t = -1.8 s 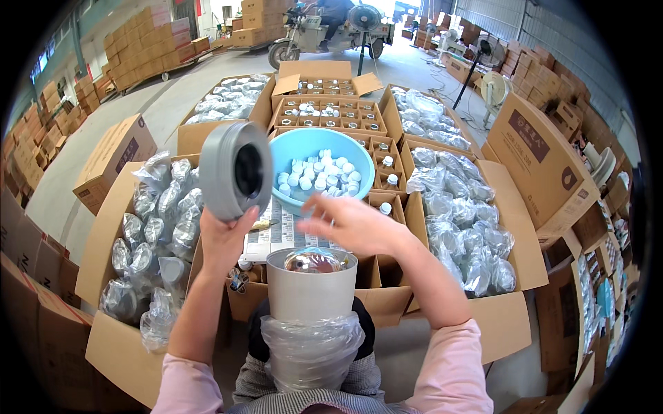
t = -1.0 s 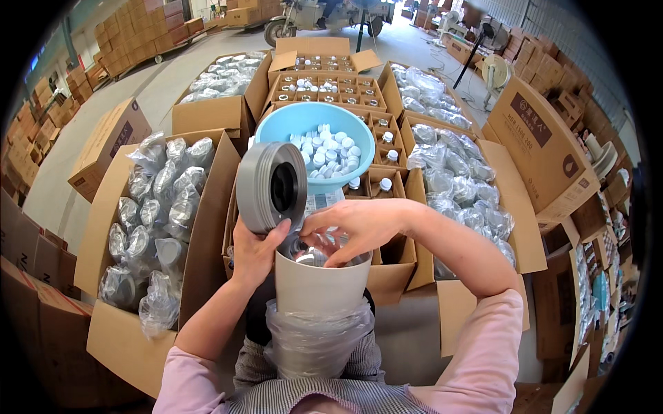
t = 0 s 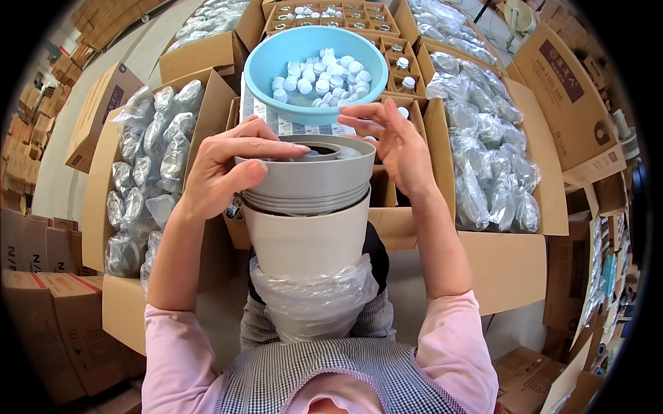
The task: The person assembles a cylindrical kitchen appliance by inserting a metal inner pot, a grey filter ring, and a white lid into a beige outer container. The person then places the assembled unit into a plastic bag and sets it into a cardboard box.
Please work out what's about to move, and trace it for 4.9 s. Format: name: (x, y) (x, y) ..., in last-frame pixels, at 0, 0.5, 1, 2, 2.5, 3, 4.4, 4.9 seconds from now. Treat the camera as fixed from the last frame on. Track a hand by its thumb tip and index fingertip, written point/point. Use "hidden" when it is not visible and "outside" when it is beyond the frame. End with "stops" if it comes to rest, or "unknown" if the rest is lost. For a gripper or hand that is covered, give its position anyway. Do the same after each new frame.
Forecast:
grey threaded base ring: (308, 172) (314, 184) (308, 199) (298, 204) (303, 189) (292, 200) (307, 194) (308, 200)
beige thermos body with handles: (309, 248) (309, 259) (307, 276) (300, 281) (305, 268) (301, 280) (308, 273) (312, 275)
left hand: (267, 171)/(294, 149) (301, 192)/(307, 157) (290, 236)/(293, 177) (288, 227)/(278, 186) (282, 200)/(281, 167) (264, 246)/(270, 196) (303, 221)/(288, 185) (275, 213)/(292, 177)
right hand: (394, 99)/(351, 109) (350, 128)/(297, 145) (359, 146)/(306, 158) (345, 150)/(293, 174) (360, 142)/(306, 157) (362, 156)/(310, 154) (364, 148)/(308, 167) (377, 164)/(327, 174)

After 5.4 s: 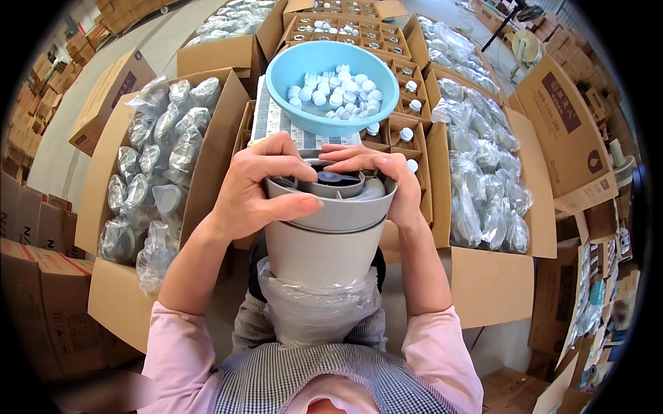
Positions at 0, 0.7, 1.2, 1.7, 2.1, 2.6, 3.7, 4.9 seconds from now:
grey threaded base ring: (331, 191) (328, 180) (326, 192) (273, 114) (267, 141) (271, 149) stops
beige thermos body with handles: (322, 264) (322, 255) (321, 261) (323, 248) (323, 244) (322, 260) (365, 223) (389, 234)
clear plastic bag: (319, 308) (319, 308) (319, 308) (319, 308) (319, 308) (319, 308) (303, 362) (300, 370)
grey cup lid: hidden hidden hidden hidden hidden hidden (284, 310) (297, 361)
left hand: (314, 210)/(311, 179) (306, 188)/(311, 167) (298, 204)/(308, 176) (205, 105)/(239, 91) (287, 157)/(276, 144) (292, 257)/(291, 218) (293, 333)/(265, 291) (355, 319)/(305, 263)
right hand: (381, 164)/(332, 171) (390, 122)/(332, 154) (382, 143)/(333, 171) (361, 160)/(354, 125) (350, 223)/(312, 178) (329, 219)/(343, 194) (430, 144)/(425, 167) (445, 175)/(424, 175)

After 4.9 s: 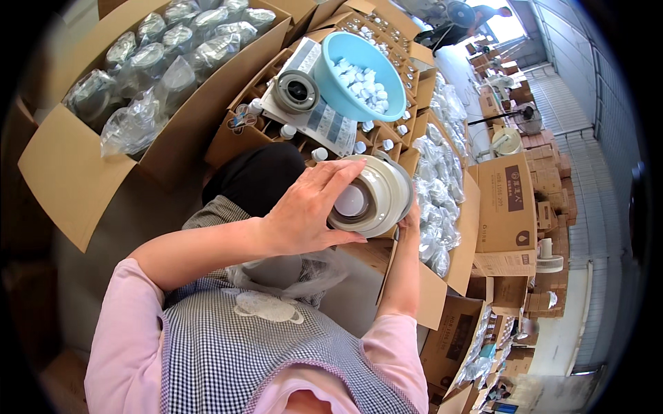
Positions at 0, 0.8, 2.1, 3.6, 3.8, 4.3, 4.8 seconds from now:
beige thermos body with handles: (375, 195) (370, 203) (380, 200) (382, 215) (380, 219) (374, 237) (384, 226)
white stopper cap: (349, 200) (361, 199) (366, 193) (377, 217) (375, 221) (367, 242) (379, 224)
left hand: (355, 236)/(362, 161) (364, 237)/(371, 200) (378, 224)/(385, 160) (394, 259)/(392, 173) (384, 258)/(391, 176) (362, 281)/(395, 199) (377, 270)/(392, 207)

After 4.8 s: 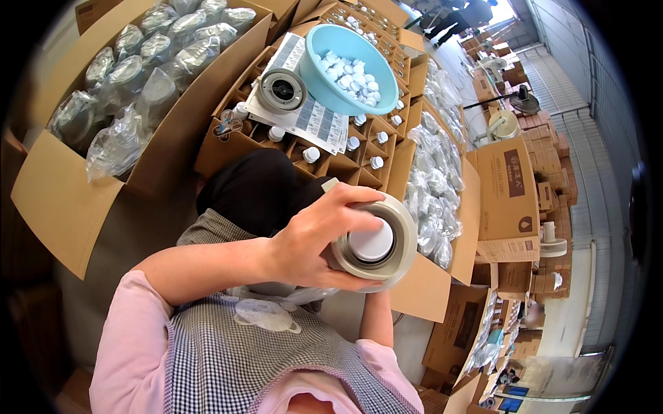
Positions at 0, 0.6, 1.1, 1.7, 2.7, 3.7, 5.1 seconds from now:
beige thermos body with handles: (375, 240) (363, 236) (354, 240) (344, 256) (320, 291) stops
white stopper cap: (370, 238) (358, 223) (345, 225) (327, 242) (277, 288) (270, 300) hidden
left hand: (371, 283)/(382, 222) (363, 269)/(369, 209) (343, 274)/(353, 214) (320, 254)/(334, 217) (273, 308)/(315, 272) (261, 314)/(310, 289) (262, 326)/(301, 318)

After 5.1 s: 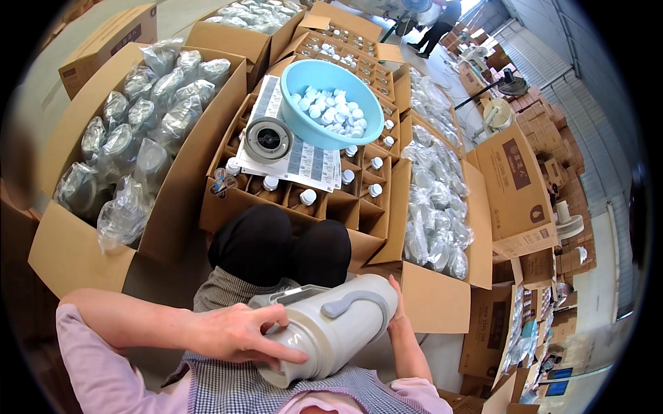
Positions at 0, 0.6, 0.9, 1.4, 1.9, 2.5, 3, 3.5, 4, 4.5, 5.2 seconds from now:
beige thermos body with handles: (334, 326) (332, 323) (333, 327) (338, 331) (333, 328) (343, 316) (357, 319) (356, 319) (351, 298) (361, 301) (349, 260)
white stopper cap: hidden (284, 327) (286, 330) (288, 337) (284, 331) (322, 318) (346, 327) (343, 323) (336, 300) (348, 304) (313, 237)
left hand: (273, 370)/(306, 362) (263, 344)/(273, 328) (261, 344)/(264, 335) (268, 347)/(259, 340) (273, 365)/(273, 328) (320, 346)/(305, 281) (338, 354)/(327, 290) (329, 356)/(334, 296) (329, 331)/(307, 266) (339, 332)/(323, 270) (323, 284)/(311, 217)
right hand: (393, 273)/(361, 276) (390, 289)/(366, 293) (389, 293)/(365, 297) (389, 297)/(365, 300) (386, 303)/(362, 305) (383, 302)/(360, 302) (383, 302)/(361, 302) (386, 293)/(364, 291) (384, 288)/(363, 286) (386, 296)/(366, 293) (406, 274)/(386, 267)

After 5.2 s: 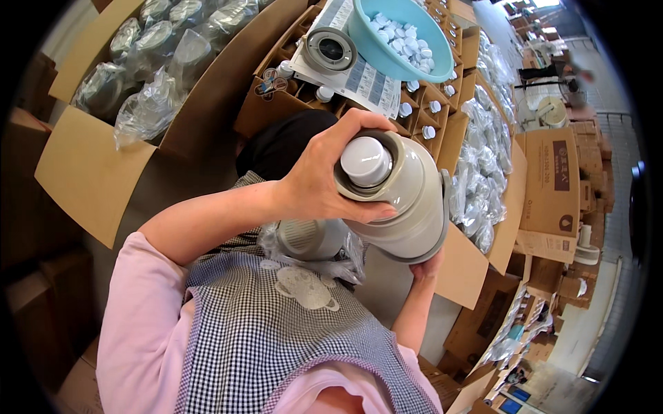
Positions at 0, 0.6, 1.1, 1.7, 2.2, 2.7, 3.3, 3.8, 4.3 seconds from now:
grey threaded base ring: (329, 50) (329, 50) (329, 50) (329, 50) (329, 50) (330, 40) (430, 96) (426, 106) (433, 90)
beige thermos body with handles: (399, 197) (380, 201) (373, 211) (381, 215) (371, 171) (430, 134) (408, 147) (405, 158) (418, 141)
grey cup lid: (309, 238) (309, 238) (278, 236) (298, 232) hidden hidden hidden hidden hidden
white stopper cap: (366, 161) (342, 187) (301, 206) hidden hidden hidden hidden hidden hidden
left hand: (386, 212)/(393, 130) (352, 254)/(352, 144) (265, 272)/(295, 211) (294, 259)/(306, 192) (312, 71)/(307, 59) (322, 50)/(315, 40) (428, 101)/(439, 81) (417, 90)/(424, 89) (418, 61)/(426, 68)
right hand: (442, 231)/(423, 217) (441, 228)/(424, 211) (447, 223)/(432, 209) (468, 215)/(452, 208) (388, 113)/(424, 126) (432, 143)/(455, 117) (473, 94)/(427, 82) (472, 109)/(431, 89) (492, 104)/(449, 69)

